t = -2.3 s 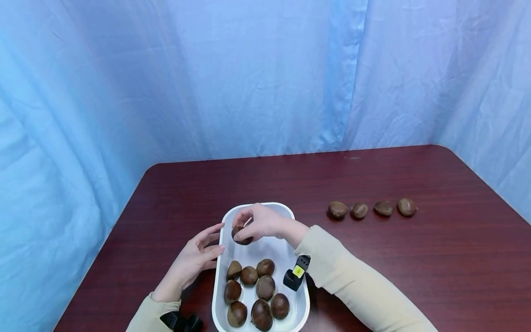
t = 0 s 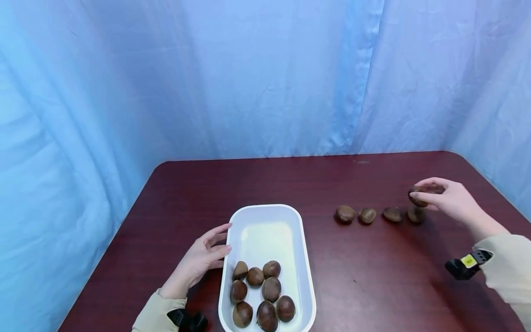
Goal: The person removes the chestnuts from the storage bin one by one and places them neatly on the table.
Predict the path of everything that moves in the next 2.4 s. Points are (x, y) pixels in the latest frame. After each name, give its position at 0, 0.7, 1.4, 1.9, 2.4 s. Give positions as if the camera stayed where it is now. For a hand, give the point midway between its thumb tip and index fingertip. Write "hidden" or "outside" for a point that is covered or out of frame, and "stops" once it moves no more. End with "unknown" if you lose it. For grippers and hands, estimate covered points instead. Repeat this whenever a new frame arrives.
brown chestnut: (419, 197) (449, 210) (444, 212) stops
right hand: (414, 192) (442, 206) (438, 206) (447, 203) (430, 193)

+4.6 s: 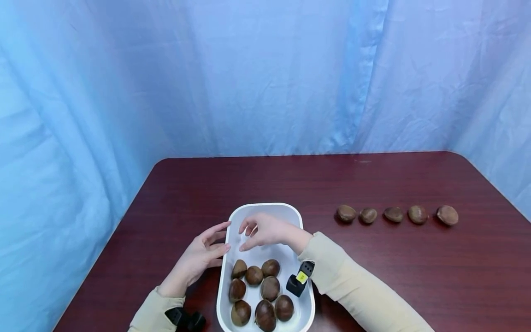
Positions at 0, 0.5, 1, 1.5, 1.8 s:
brown chestnut: (254, 276) (254, 276) (253, 273) (252, 255) (248, 244)
right hand: (245, 240) (248, 262) (251, 267) (257, 261) (251, 250)

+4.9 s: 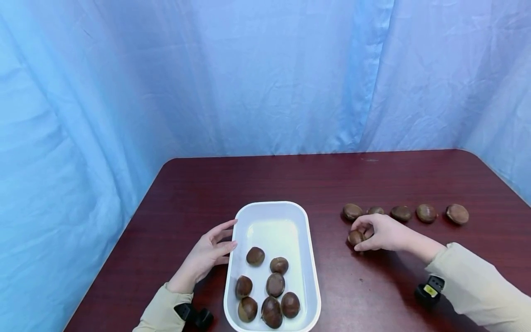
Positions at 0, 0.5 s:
right hand: (355, 240) (351, 224)

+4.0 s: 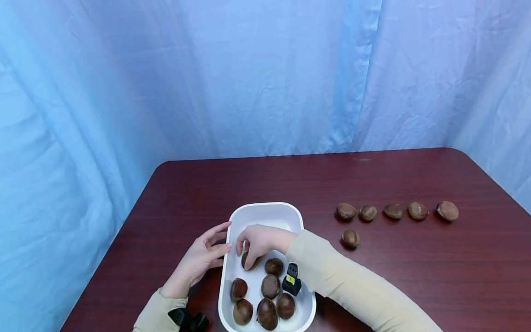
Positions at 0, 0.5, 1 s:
brown chestnut: (249, 260) (249, 251) (245, 242)
right hand: (248, 261) (250, 253) (244, 244)

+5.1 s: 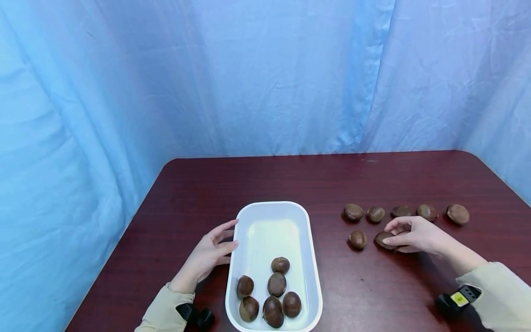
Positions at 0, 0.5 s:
right hand: (386, 236) (392, 228)

